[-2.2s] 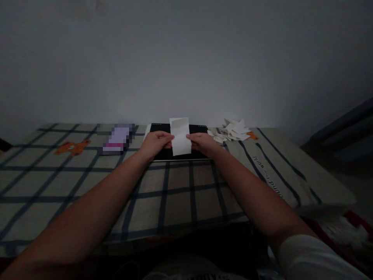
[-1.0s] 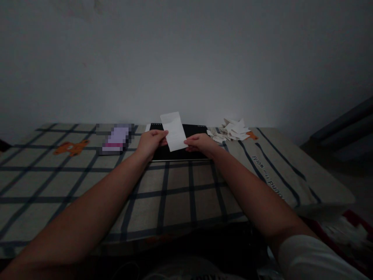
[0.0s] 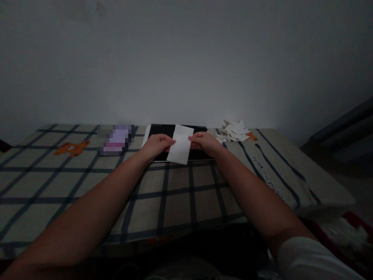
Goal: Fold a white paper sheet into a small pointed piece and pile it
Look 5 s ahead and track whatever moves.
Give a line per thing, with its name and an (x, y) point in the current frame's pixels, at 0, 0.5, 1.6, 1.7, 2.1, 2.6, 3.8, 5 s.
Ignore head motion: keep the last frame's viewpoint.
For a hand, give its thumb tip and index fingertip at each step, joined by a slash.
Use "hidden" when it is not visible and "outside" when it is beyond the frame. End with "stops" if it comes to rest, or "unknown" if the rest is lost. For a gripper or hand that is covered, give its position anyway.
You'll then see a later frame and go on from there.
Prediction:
left hand: (177, 142)/(173, 143) (174, 142)/(172, 140) (174, 146)/(176, 144) (174, 146)/(179, 143) stops
right hand: (187, 138)/(190, 140) (190, 139)/(192, 140) (183, 147)/(180, 143) (183, 147)/(180, 142) (185, 144)/(184, 144) (188, 139)/(190, 139) (189, 144)/(189, 145) (185, 158)/(187, 159)

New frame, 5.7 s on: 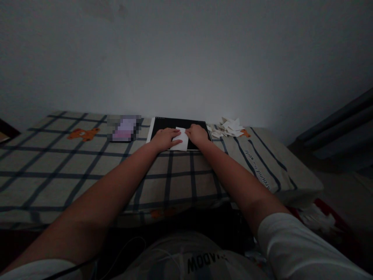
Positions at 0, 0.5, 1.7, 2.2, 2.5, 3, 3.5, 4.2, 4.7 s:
white paper sheet: (181, 139) (181, 139) (181, 139) (181, 139) (179, 140) (180, 134) (180, 132) stops

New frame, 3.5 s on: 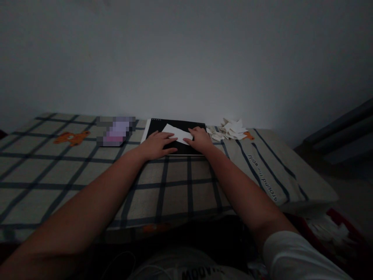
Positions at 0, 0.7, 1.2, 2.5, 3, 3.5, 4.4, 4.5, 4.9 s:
white paper sheet: (178, 135) (177, 134) (178, 133) (182, 141) stops
right hand: (185, 139)/(188, 131) (187, 136)/(189, 135) (190, 138)/(187, 134) (179, 144)/(175, 133) (182, 142)/(174, 136) (182, 145)/(175, 137) (178, 146)/(174, 139) stops

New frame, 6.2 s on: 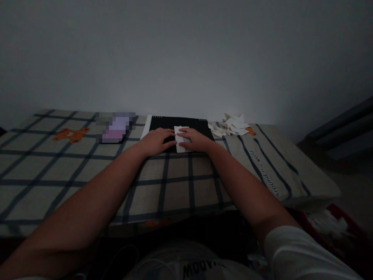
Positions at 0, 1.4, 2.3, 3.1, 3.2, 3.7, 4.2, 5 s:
right hand: (179, 145)/(175, 135) (178, 146)/(177, 135) (179, 147)/(175, 135) (183, 138)/(180, 136) (184, 137)/(181, 137) (183, 132)/(183, 133) (182, 128)/(182, 129) (185, 148)/(187, 148)

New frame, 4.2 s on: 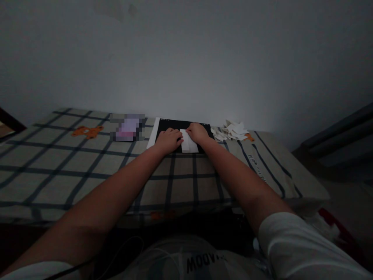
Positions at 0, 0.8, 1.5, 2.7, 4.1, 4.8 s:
white paper sheet: (188, 142) (188, 140) (188, 141) (187, 140) (191, 131) (184, 143)
left hand: (183, 140)/(182, 138) (183, 140)/(182, 138) (183, 141)/(182, 137) (182, 141)/(181, 137) (179, 136)/(181, 133) (175, 136)/(175, 134)
right hand: (187, 131)/(187, 132) (190, 149)/(191, 149) (190, 145)/(190, 146) (189, 142)/(190, 143) (198, 129)/(194, 131) (198, 141)/(195, 133)

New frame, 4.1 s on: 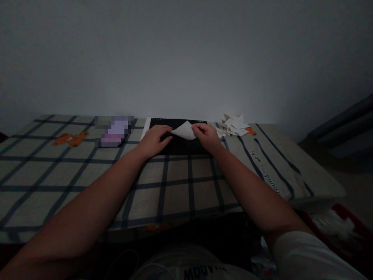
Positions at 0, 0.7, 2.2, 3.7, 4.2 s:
white paper sheet: (184, 131) (178, 143) (176, 142) stops
right hand: (192, 128)/(188, 130) (194, 141)/(191, 132) (184, 146)/(178, 142) (183, 146)/(178, 141) (182, 146)/(176, 139)

